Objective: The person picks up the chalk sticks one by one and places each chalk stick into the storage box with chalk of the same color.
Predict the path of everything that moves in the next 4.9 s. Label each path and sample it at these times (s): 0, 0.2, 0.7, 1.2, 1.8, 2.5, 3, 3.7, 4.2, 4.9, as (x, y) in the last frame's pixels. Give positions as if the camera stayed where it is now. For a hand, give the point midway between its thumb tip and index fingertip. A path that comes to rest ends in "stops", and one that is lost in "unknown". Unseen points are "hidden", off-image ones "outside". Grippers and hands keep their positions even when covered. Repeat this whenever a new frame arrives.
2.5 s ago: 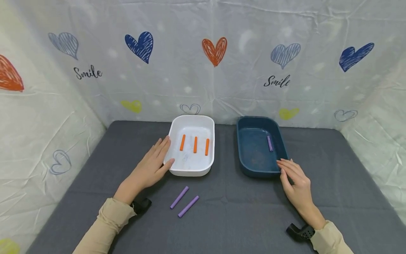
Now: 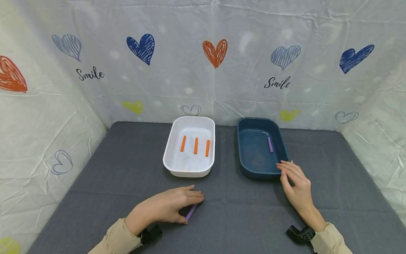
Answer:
purple chalk stick: (192, 210) (193, 209) (200, 208) (213, 199) (225, 184) (241, 164) (249, 148) (254, 133) (253, 130) (258, 133)
left hand: (183, 207) (184, 207) (192, 203) (203, 195) (214, 181) (229, 162) (236, 146) (242, 131) (241, 128) (246, 131)

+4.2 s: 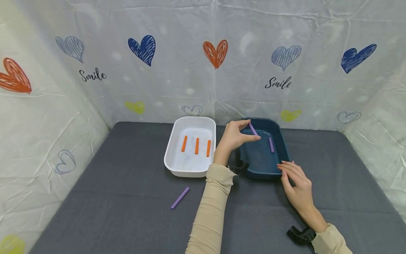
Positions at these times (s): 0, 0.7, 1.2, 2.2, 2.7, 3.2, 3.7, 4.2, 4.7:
purple chalk stick: (254, 131) (259, 133) (259, 136) (260, 145) stops
left hand: (242, 128) (247, 131) (248, 133) (251, 145) (249, 147) (246, 149) (251, 144) (255, 139) (263, 136)

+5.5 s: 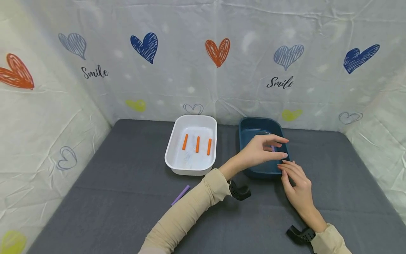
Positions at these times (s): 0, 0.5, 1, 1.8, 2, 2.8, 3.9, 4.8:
left hand: (272, 148) (264, 172) (231, 188) (190, 193) (184, 193) (172, 197) (173, 193) (180, 193)

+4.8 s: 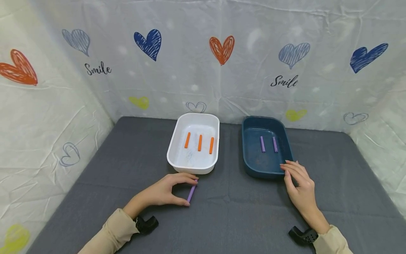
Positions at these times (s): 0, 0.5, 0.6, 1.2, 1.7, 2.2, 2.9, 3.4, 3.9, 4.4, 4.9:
purple chalk stick: (192, 193) (200, 191) (202, 190) (210, 188) (217, 183) (225, 179) (236, 166) (247, 155) (254, 143) (256, 131) (258, 124)
left hand: (182, 191) (190, 189) (192, 188) (199, 185) (206, 181) (215, 176) (224, 164) (235, 153) (243, 142) (245, 130) (247, 122)

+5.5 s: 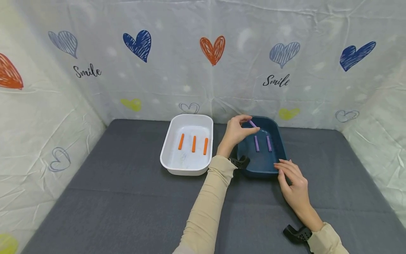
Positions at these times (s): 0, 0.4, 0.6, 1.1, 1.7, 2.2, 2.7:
purple chalk stick: (253, 125) (254, 127) (253, 130) (250, 137) hidden hidden hidden
left hand: (242, 123) (243, 126) (242, 128) (240, 136) (234, 142) (233, 145) (233, 145)

